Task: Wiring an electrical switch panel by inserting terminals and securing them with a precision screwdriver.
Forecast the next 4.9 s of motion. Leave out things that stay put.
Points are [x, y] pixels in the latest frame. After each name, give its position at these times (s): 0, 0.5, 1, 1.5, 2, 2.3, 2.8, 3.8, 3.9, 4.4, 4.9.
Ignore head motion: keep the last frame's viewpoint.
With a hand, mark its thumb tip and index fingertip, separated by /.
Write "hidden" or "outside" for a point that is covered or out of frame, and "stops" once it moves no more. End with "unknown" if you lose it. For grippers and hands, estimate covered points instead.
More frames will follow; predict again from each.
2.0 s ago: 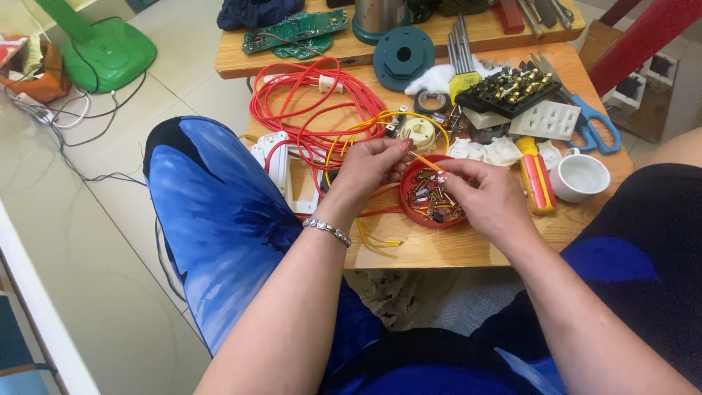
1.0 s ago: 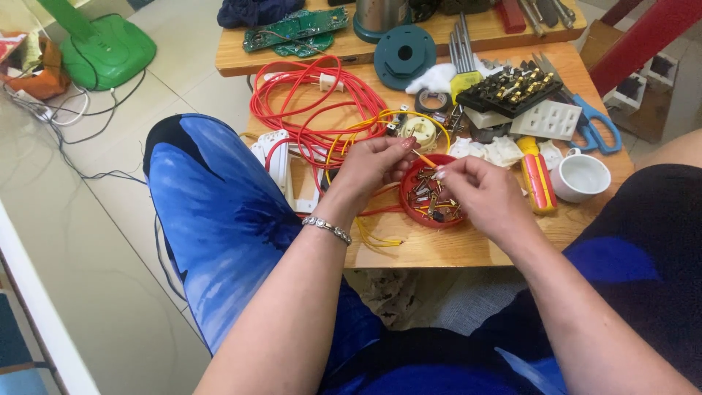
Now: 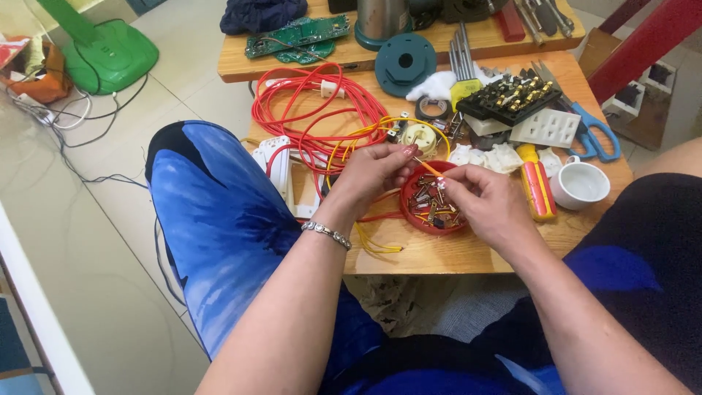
orange precision screwdriver: [434, 171] [434, 173] [433, 173] [437, 177] [433, 175] [434, 175] [434, 179] [465, 175] [467, 177] stops
small metal terminal pin: [414, 157] [414, 158] [415, 159] [417, 161] [418, 162] [419, 163] [420, 167] [426, 168] [433, 175] [438, 177] hidden
left hand: [410, 152]/[411, 151] [411, 152]/[412, 152] [412, 154]/[414, 154] [415, 155]/[415, 156] [417, 157]/[418, 158] [416, 158]/[418, 158] [419, 162]/[421, 162] [421, 179]/[419, 172] [424, 188]/[423, 179] [421, 193]/[422, 178] [433, 198]/[437, 186]
right hand: [446, 186]/[440, 185] [450, 179]/[439, 199] [448, 184]/[439, 198] [444, 193]/[442, 189] [448, 187]/[438, 200] [444, 185]/[439, 208] [449, 187]/[442, 211] [458, 190]/[457, 187] [464, 193]/[461, 187] [461, 201]/[459, 191] [461, 199]/[459, 193]

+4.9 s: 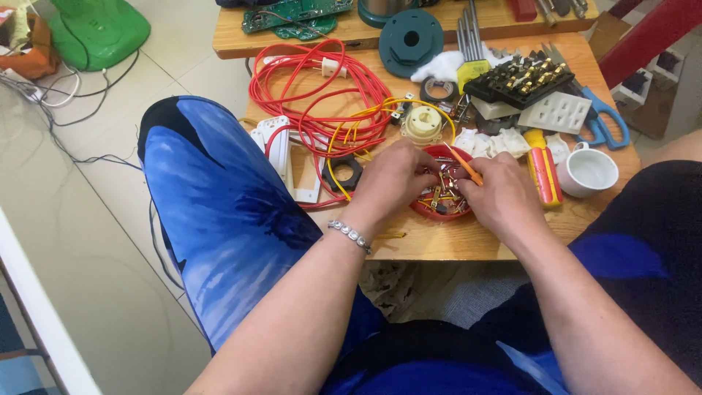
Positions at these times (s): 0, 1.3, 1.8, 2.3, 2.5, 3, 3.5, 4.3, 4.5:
orange precision screwdriver: [466, 166] [457, 168] [456, 168] [468, 162] [476, 156] [484, 149] [469, 156] [444, 163] [444, 163]
small metal terminal pin: hidden hidden hidden hidden [450, 164] [451, 158] [442, 161] [410, 140] [412, 141]
left hand: [435, 183]/[439, 171] [443, 191]/[444, 180] [446, 190]/[445, 183] [443, 174]/[448, 168] [436, 166]/[444, 162] [436, 160]/[444, 157] [438, 152]/[441, 149] [409, 132]/[410, 137] [413, 134]/[415, 140]
right hand: [463, 184]/[461, 178] [457, 192]/[458, 186] [455, 193]/[463, 185] [457, 183]/[458, 173] [460, 174]/[455, 165] [463, 168]/[465, 148] [448, 171]/[453, 152] [443, 182]/[440, 159] [444, 181]/[439, 160]

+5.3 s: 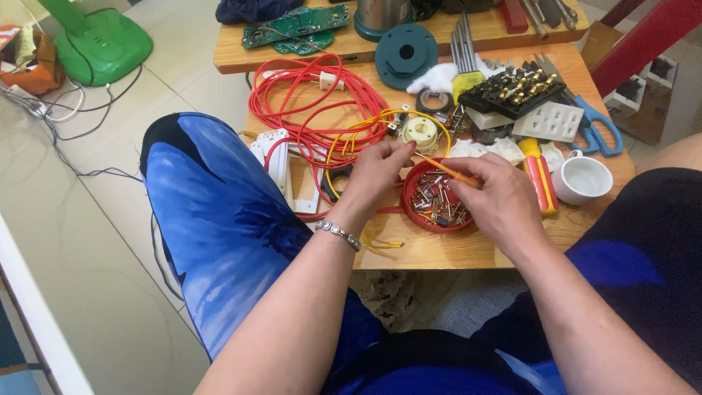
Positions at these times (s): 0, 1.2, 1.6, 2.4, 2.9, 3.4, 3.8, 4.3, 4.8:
right hand: [453, 187]/[445, 168] [446, 185]/[446, 173] [453, 177]/[447, 177] [457, 175]/[447, 178] [449, 183]/[447, 174] [456, 177]/[443, 183] stops

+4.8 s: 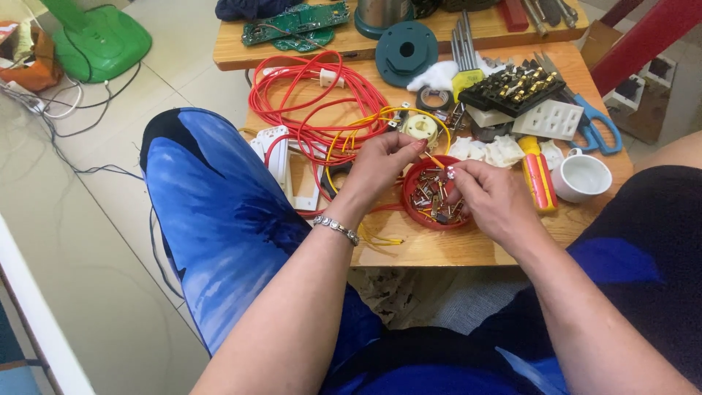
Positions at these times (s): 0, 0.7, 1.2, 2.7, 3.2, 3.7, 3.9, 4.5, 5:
orange precision screwdriver: [440, 165] [441, 163] [446, 171] [463, 173] [451, 173] [453, 169] [450, 171] [453, 169] [457, 165]
small metal terminal pin: [424, 150] [426, 149] [428, 151] [439, 170] hidden hidden hidden hidden hidden
left hand: [420, 149]/[422, 149] [423, 149]/[426, 149] [429, 146]/[428, 146] [431, 177]/[426, 172] [428, 177]/[426, 169] [425, 169]/[424, 162] stops
right hand: [458, 173]/[445, 180] [456, 177]/[446, 177] [457, 175]/[442, 182] [463, 189]/[465, 183] [454, 191]/[451, 182] [452, 193]/[454, 187] stops

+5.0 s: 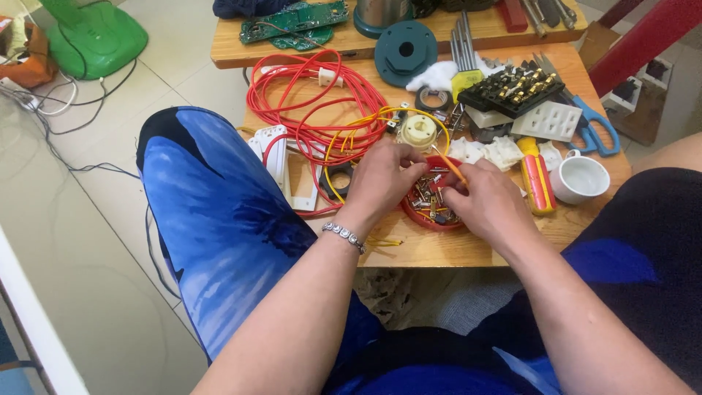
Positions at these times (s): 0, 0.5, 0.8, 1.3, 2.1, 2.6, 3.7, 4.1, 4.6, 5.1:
orange precision screwdriver: [453, 167] [449, 167] [473, 155] [482, 153] [435, 161] stops
small metal terminal pin: hidden hidden [444, 168] [443, 166] [405, 133] [409, 143] [415, 149] stops
left hand: [423, 171]/[422, 165] [424, 171]/[422, 165] [437, 169]/[440, 161] [446, 178]/[446, 159] [401, 131]/[405, 135] [406, 136]/[406, 140] [409, 146]/[411, 146] stops
right hand: [449, 193]/[452, 189] [446, 197]/[446, 191] [450, 175]/[451, 170] [453, 167]/[455, 165] [441, 180]/[434, 157] [442, 177]/[435, 159] [446, 175]/[446, 167] [455, 176]/[450, 170] [454, 176]/[450, 173] [447, 176]/[449, 174]

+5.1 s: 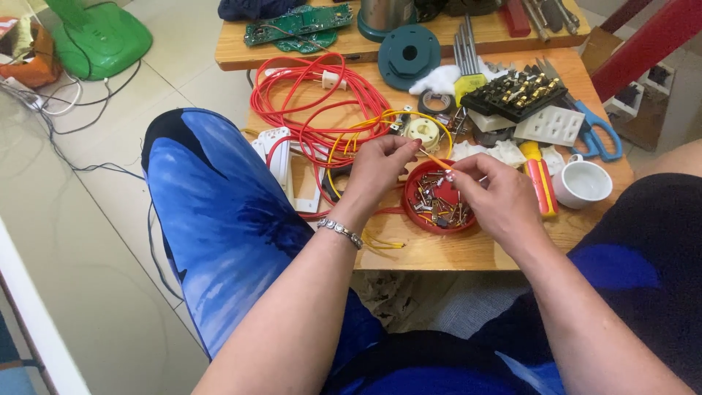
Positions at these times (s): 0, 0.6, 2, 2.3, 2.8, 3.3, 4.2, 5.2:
orange precision screwdriver: [442, 163] [442, 165] [442, 168] [442, 169] [443, 167] [447, 172] [446, 171] [461, 183]
small metal terminal pin: [420, 149] [421, 151] [426, 156] [427, 156] [430, 156] [432, 157] [433, 159] [437, 173]
left hand: [415, 146]/[416, 148] [415, 150]/[417, 151] [422, 154]/[422, 154] [425, 156]/[425, 155] [428, 160]/[428, 157] [431, 161]/[431, 158] [430, 162]/[431, 158] [428, 170]/[427, 163]
right hand: [450, 178]/[452, 176] [455, 180]/[450, 176] [459, 180]/[451, 184] [462, 178]/[449, 192] [458, 179]/[451, 191] [449, 182]/[449, 187] [451, 182]/[451, 188] [456, 204]/[455, 203]

